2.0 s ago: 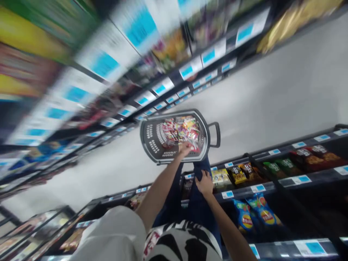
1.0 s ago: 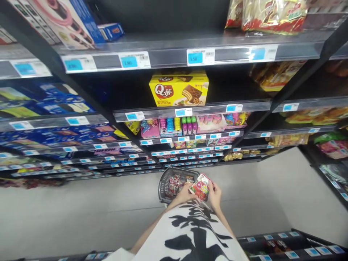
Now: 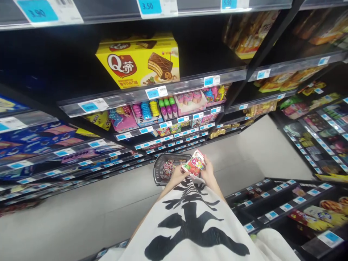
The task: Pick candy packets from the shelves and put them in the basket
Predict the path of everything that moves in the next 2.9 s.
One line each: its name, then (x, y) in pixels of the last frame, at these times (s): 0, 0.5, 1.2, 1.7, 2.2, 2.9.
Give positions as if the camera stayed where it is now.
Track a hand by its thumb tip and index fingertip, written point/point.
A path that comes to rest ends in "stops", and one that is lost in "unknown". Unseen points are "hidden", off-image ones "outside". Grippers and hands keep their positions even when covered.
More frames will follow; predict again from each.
red and white candy packet: (195, 163) (191, 168) (194, 167) (196, 174) (162, 197) (124, 249)
left hand: (192, 175)/(188, 168) (190, 180)/(189, 172) (187, 172)/(185, 169) (187, 171)/(184, 170) (156, 193)/(158, 187) (123, 239)/(127, 229)
right hand: (204, 154)/(204, 157) (199, 158)/(200, 158) (205, 158)/(202, 159) (210, 174)/(209, 171) unknown

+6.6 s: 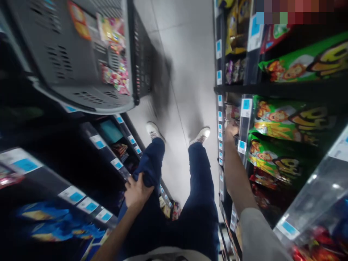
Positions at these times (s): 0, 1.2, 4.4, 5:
gray plastic shopping basket: (90, 51) (86, 43) (70, 88) (70, 88)
red and white candy packet: (232, 116) (208, 133) hidden hidden
left hand: (150, 183)/(142, 175) (142, 186)/(138, 173) (140, 216)/(143, 205) unknown
right hand: (226, 121)/(230, 120) (136, 118)/(137, 119) unknown

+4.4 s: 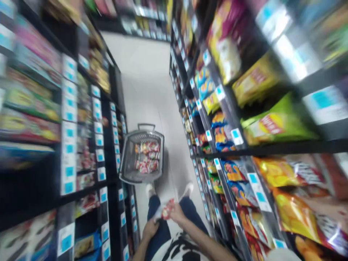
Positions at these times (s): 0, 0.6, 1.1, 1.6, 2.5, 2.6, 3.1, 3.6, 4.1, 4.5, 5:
red and white candy packet: (165, 210) (193, 190) (190, 203) (195, 208) (195, 205) (194, 204) (197, 205) (197, 208) (210, 225) (212, 227) (210, 233)
left hand: (159, 224)/(159, 220) (186, 195)/(183, 175) (194, 218)/(189, 195) (201, 247)/(191, 198) (195, 232)/(183, 195) (192, 228)/(182, 195) (193, 228)/(182, 200) (193, 236)/(188, 228) (201, 256)/(209, 253) (201, 259)/(206, 252) outside/(209, 257)

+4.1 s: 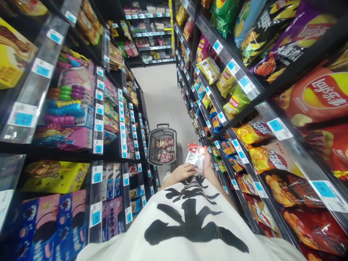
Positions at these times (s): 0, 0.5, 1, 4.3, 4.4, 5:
red and white candy packet: (196, 157) (196, 157) (195, 159) (211, 163) stops
left hand: (192, 171)/(197, 172) (192, 173)/(196, 173) (190, 171)/(195, 170) (177, 189)/(169, 185) (177, 190)/(170, 186) (176, 192)/(169, 187)
right hand: (203, 146)/(193, 144) (205, 147)/(195, 143) (202, 148)/(193, 146) (211, 165)/(212, 166) (211, 166)/(212, 166) (175, 163)/(172, 161)

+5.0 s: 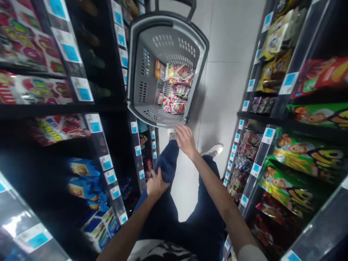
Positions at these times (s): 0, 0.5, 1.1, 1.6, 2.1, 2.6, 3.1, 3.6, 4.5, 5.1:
gray plastic shopping basket: (166, 73) (167, 72) (167, 99) (164, 106) stops
red and white candy packet: (176, 107) (176, 107) (176, 107) (174, 116) (180, 118) (187, 121) (223, 160) hidden hidden hidden
left hand: (166, 181)/(159, 168) (164, 180)/(156, 166) (161, 178)/(154, 164) (161, 178)/(154, 163) (160, 174)/(153, 161) (165, 176)/(156, 163) (169, 183)/(160, 170) (164, 227)/(166, 214) unknown
right hand: (180, 136)/(175, 128) (174, 126)/(173, 125) (185, 144)/(181, 143) (174, 126)/(174, 125) (176, 129)/(178, 126) (175, 128)/(173, 127) (198, 152)/(196, 144) unknown

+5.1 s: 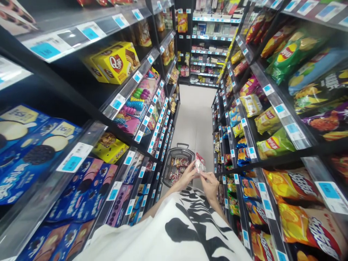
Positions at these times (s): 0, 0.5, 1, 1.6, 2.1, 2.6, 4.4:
red and white candy packet: (200, 163) (190, 169) (190, 170) (197, 169) (215, 203) (221, 217) hidden
left hand: (197, 169)/(196, 160) (186, 163)/(199, 163) (184, 165)/(197, 163) (198, 180)/(191, 159) (208, 207)/(213, 187) (213, 217)/(212, 211) (213, 192)/(219, 191)
right hand: (201, 175)/(199, 172) (191, 188)/(185, 187) (197, 185)/(192, 185) (202, 179)/(204, 181) (215, 204)/(218, 198) (222, 223)/(222, 218) unknown

